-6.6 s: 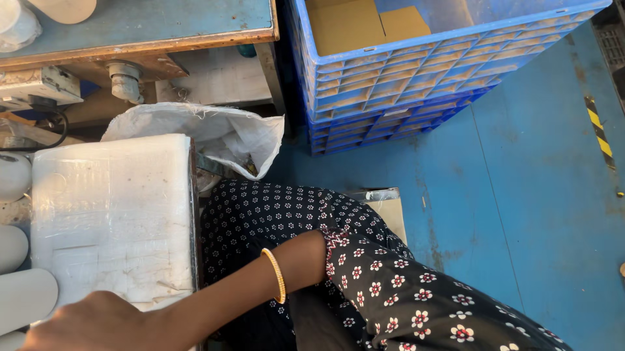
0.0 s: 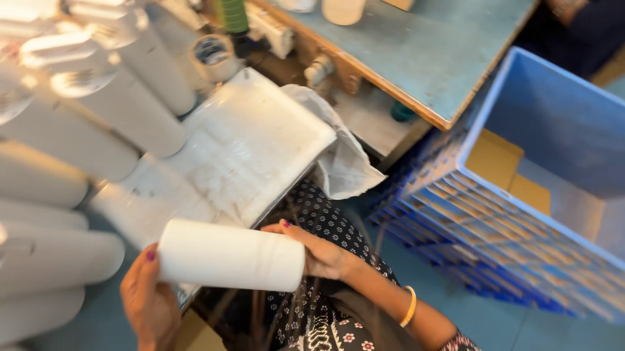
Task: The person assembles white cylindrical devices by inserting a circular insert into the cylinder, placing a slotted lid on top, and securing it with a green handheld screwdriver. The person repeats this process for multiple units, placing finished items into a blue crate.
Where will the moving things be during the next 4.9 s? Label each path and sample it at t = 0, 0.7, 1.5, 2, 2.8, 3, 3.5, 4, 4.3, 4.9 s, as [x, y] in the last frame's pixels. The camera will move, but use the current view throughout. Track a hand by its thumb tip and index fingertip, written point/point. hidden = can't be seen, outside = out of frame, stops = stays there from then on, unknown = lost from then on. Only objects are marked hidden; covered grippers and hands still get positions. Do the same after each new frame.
white cylindrical housing: [232, 255] [240, 223] [239, 225] [241, 216] [236, 225] [242, 223] [241, 222] [232, 224] stops
left hand: [149, 254]/[168, 240] [175, 237]/[197, 244] [163, 232]/[194, 225] [167, 232]/[197, 226] [158, 240]/[190, 231] [167, 246]/[196, 234] [160, 240]/[193, 233] [155, 237]/[190, 231] [159, 234]/[191, 227] [156, 234]/[186, 229]
right hand: [285, 227]/[263, 229] [290, 220]/[270, 229] [293, 240]/[277, 194] [296, 220]/[280, 192] [307, 227]/[283, 191] [300, 204]/[273, 203] [311, 201]/[277, 204] [291, 224]/[273, 194] [285, 225]/[272, 193] [284, 227]/[273, 195]

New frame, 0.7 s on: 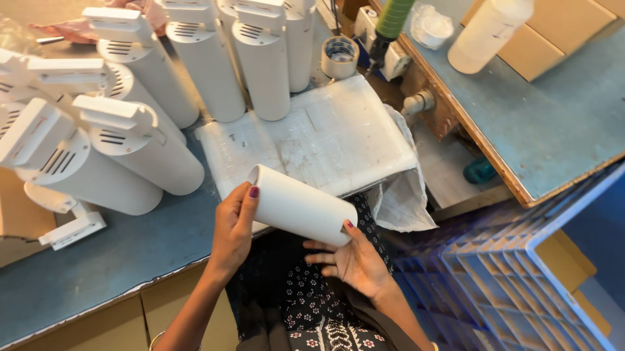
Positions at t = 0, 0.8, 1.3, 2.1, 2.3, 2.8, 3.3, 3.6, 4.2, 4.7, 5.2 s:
white cylindrical housing: [304, 207] [302, 207] [307, 200] [300, 207] [304, 207] [303, 206] [297, 204] [301, 200] [299, 202] [306, 218] [310, 234]
left hand: [251, 192]/[261, 207] [240, 184]/[263, 190] [245, 185]/[266, 192] [234, 188]/[258, 194] [242, 197]/[263, 199] [236, 190]/[259, 197] [234, 185]/[258, 194] [238, 184]/[261, 190] [236, 183]/[257, 191] [250, 188]/[263, 203] [281, 191]/[287, 202]
right hand: [348, 225]/[321, 225] [347, 243]/[347, 196] [355, 227]/[346, 197] [364, 238]/[352, 196] [364, 215]/[334, 203] [375, 216]/[338, 206] [352, 229]/[341, 195] [343, 227]/[339, 194] [342, 228]/[339, 196] [361, 220]/[326, 226] [348, 238]/[324, 219]

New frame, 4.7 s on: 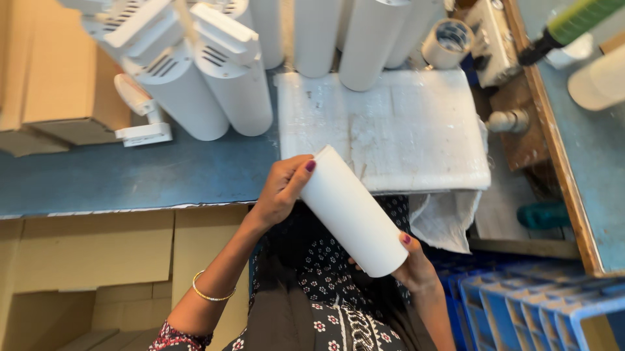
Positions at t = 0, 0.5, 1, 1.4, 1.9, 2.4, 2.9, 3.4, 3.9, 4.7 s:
white cylindrical housing: [352, 212] [349, 228] [349, 196] [354, 227] [334, 187] [345, 202] [346, 226] [331, 207] [363, 199] [423, 126]
white plastic ring: hidden [337, 168] [337, 165] [342, 177] [317, 162] [325, 172] [328, 182] [294, 160] [214, 155] [214, 168]
left hand: [309, 163]/[315, 181] [339, 177]/[339, 188] [346, 173]/[346, 182] [349, 191]/[348, 197] [322, 163]/[324, 179] [346, 192]/[341, 194] [339, 199]/[329, 216] [281, 161]/[300, 194] [229, 172]/[221, 167] [314, 167]/[315, 160]
right hand: [408, 235]/[365, 224] [387, 247]/[363, 216] [347, 231]/[369, 179] [389, 230]/[352, 208] [340, 220]/[348, 162] [351, 225]/[360, 174] [365, 238]/[346, 203] [329, 247]/[350, 183] [354, 231]/[380, 177] [392, 151]/[423, 121]

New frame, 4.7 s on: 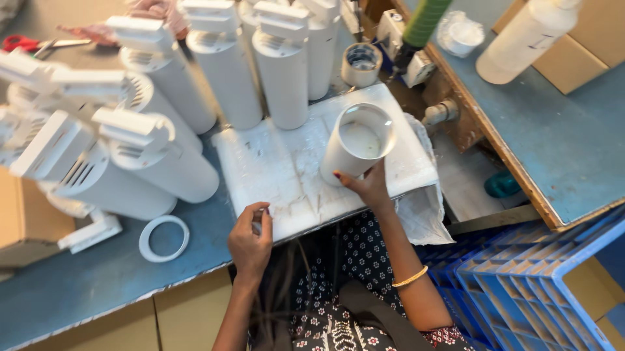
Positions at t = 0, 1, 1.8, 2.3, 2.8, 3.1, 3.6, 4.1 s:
white cylindrical housing: [356, 144] [378, 168] [392, 191] [388, 192] [385, 190] [382, 187] [382, 180] [379, 168]
thin whitish round pad: [359, 140] [359, 140] [411, 201] [408, 203] [407, 200] [403, 193] [403, 189] [406, 182]
left hand: [267, 214]/[266, 207] [380, 202]/[352, 154] [386, 213]/[372, 168] [386, 215]/[371, 168] [384, 213]/[368, 165] [380, 211]/[365, 162] [377, 206]/[361, 158] [376, 202]/[354, 148]
right hand: [336, 176]/[356, 139] [425, 166]/[423, 145] [417, 186]/[422, 185] [423, 196]/[417, 188] [423, 201]/[409, 184] [427, 199]/[415, 188] [429, 197]/[428, 192] [435, 184]/[432, 180]

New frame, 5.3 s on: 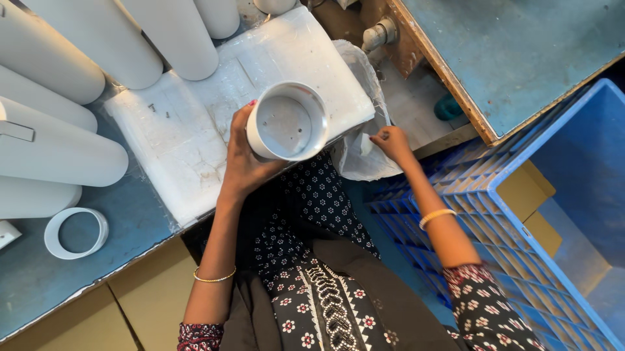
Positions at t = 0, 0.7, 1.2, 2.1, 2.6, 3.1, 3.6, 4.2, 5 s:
white cylindrical housing: [285, 124] [280, 109] [277, 105] [250, 108] [250, 107] [234, 105] [224, 108] [235, 105] [246, 107]
light blue plastic crate: [557, 224] [557, 224] [557, 224] [557, 224] [557, 224] [557, 224] [583, 240] [585, 244] [559, 254]
left hand: [295, 161]/[255, 105] [296, 153]/[249, 95] [295, 151]/[249, 94] [280, 151]/[254, 116] [281, 151]/[256, 117] [272, 152]/[255, 129] [266, 150]/[246, 125] [268, 152]/[230, 110] [279, 154]/[246, 117]
right hand: [366, 133]/[374, 136] [360, 113]/[367, 103] [363, 118]/[370, 123] [360, 121]/[363, 119] [363, 130]/[371, 135] [371, 148]/[378, 153] [542, 286]/[557, 280] [533, 274]/[541, 286] [484, 207]/[488, 215]

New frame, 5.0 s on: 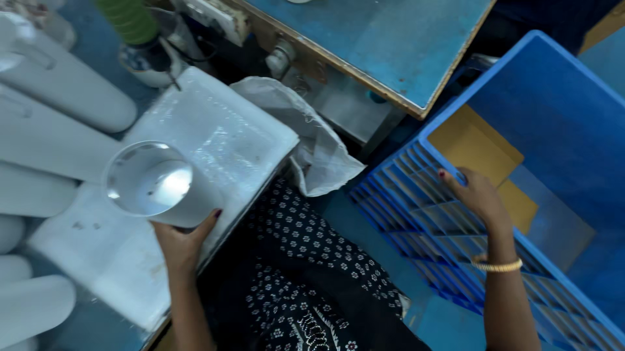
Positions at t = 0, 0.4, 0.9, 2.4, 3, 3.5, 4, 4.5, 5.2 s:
white cylindrical housing: [161, 185] [166, 188] [167, 186] [556, 164] [445, 115] [444, 121] stops
light blue plastic crate: [532, 185] [518, 200] [516, 210] [531, 206] stops
left hand: [219, 214]/[172, 192] [213, 222]/[153, 194] [211, 221]/[153, 194] [334, 193]/[335, 174] [167, 232]/[170, 226] [163, 230]/[166, 224] [150, 249]/[154, 239] [151, 250]/[157, 241] [160, 240]/[166, 233]
right hand: [441, 174]/[451, 178] [418, 150]/[434, 170] [392, 200]/[409, 203] [562, 170]/outside [435, 112]/[465, 94] [448, 148]/[451, 138] [255, 215]/[257, 210] [226, 189]/[235, 198] [245, 182]/[258, 189]

